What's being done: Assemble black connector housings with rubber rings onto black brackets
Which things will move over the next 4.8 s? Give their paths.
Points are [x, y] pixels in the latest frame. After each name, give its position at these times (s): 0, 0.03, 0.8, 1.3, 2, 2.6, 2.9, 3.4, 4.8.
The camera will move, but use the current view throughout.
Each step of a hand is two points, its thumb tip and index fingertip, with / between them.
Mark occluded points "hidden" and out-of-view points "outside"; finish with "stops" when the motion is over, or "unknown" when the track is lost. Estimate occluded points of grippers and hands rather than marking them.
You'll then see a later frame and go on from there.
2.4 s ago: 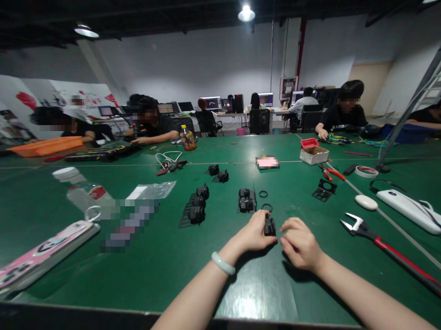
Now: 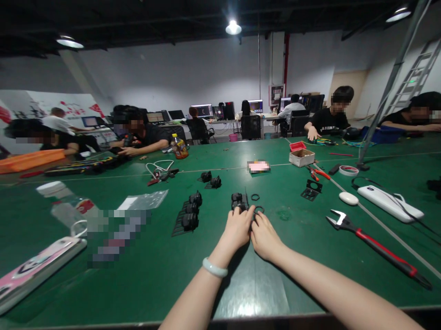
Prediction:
black connector housing on bracket: [189, 221] [189, 221] [192, 228] [277, 255] [285, 259] [283, 259] [282, 257] [281, 257] [295, 243]
left hand: [249, 227]/[255, 207] [249, 227]/[255, 207] [188, 236]/[193, 218] [276, 269]/[275, 244] [289, 277]/[284, 242] [284, 278]/[281, 241] [280, 278]/[279, 242] [279, 277]/[278, 243] [294, 257]/[295, 228]
right hand: [253, 232]/[250, 221] [253, 232]/[250, 221] [257, 232]/[255, 213] [287, 263]/[276, 246] [297, 268]/[286, 260] [291, 263]/[283, 249] [291, 272]/[284, 245] [294, 272]/[286, 266] [296, 226]/[287, 217]

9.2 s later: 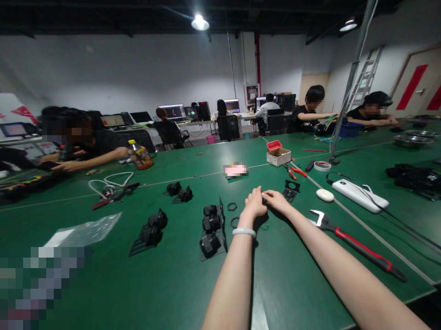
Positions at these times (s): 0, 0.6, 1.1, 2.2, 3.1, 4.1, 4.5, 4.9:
right hand: [266, 193]/[264, 194] [264, 196]/[263, 196] [265, 197]/[263, 192] [265, 195]/[266, 199] [268, 196]/[265, 195] [270, 205]/[263, 199] unknown

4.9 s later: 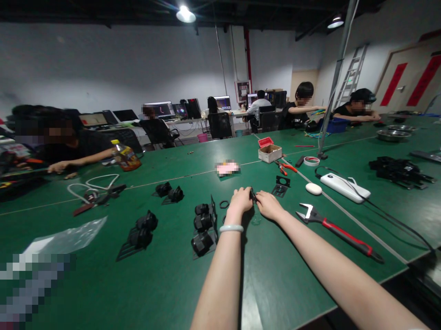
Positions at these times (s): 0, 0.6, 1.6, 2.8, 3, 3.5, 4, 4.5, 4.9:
black connector housing on bracket: [139, 237] [139, 237] [142, 237] [266, 216] stops
black ring: hidden [255, 198] [265, 199] stops
left hand: [251, 199]/[252, 189] [250, 202]/[250, 188] [146, 246]/[145, 234] [270, 223]/[266, 212] [270, 224]/[264, 211] [271, 221]/[266, 203] stops
right hand: [258, 203]/[254, 198] [260, 203]/[254, 193] [275, 201]/[271, 195] [272, 217]/[262, 207] [271, 218]/[262, 209] [271, 218]/[264, 209] [275, 216]/[269, 214] [277, 201]/[274, 211] [275, 202]/[274, 214]

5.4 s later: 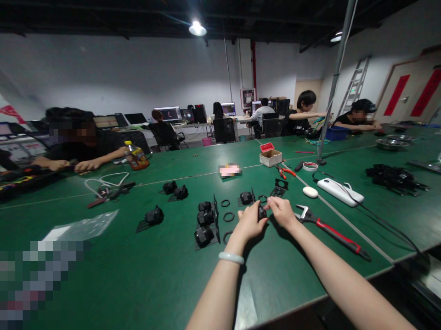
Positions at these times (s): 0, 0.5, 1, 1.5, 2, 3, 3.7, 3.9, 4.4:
black connector housing on bracket: [263, 212] [262, 212] [264, 212] [261, 212] [258, 215] [256, 213] [248, 213] stops
left hand: [266, 220]/[261, 202] [266, 220]/[262, 202] [266, 220]/[262, 202] [266, 221]/[262, 201] [257, 223]/[256, 213] [254, 216]/[256, 204] [214, 208]/[219, 197] [160, 211]/[159, 198] [162, 222]/[150, 213]
right hand: [269, 201]/[268, 210] [269, 201]/[267, 209] [271, 199]/[271, 209] [265, 209]/[259, 202] [269, 218]/[264, 217] [264, 215]/[265, 215] [264, 218]/[265, 217] [263, 216]/[264, 214] [272, 220]/[265, 214]

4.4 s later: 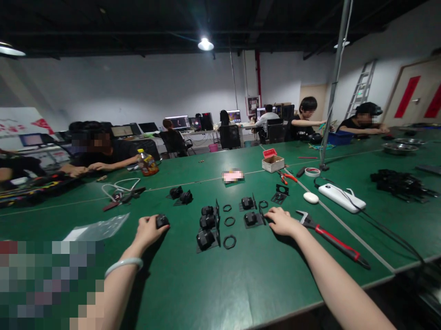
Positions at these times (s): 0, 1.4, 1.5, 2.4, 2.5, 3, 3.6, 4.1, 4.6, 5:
black connector housing on bracket: [161, 221] [261, 231] stops
left hand: [168, 225]/[158, 216] [269, 244]/[262, 228] [268, 244]/[262, 227] [266, 240]/[261, 218] [266, 240]/[261, 218] [266, 241]/[261, 218] [267, 242]/[263, 219] stops
right hand: [271, 225]/[265, 218] [266, 223]/[263, 222] [266, 227]/[261, 222] [271, 221]/[266, 220] [270, 223]/[265, 220] [267, 234]/[261, 223] [267, 237]/[260, 225] stops

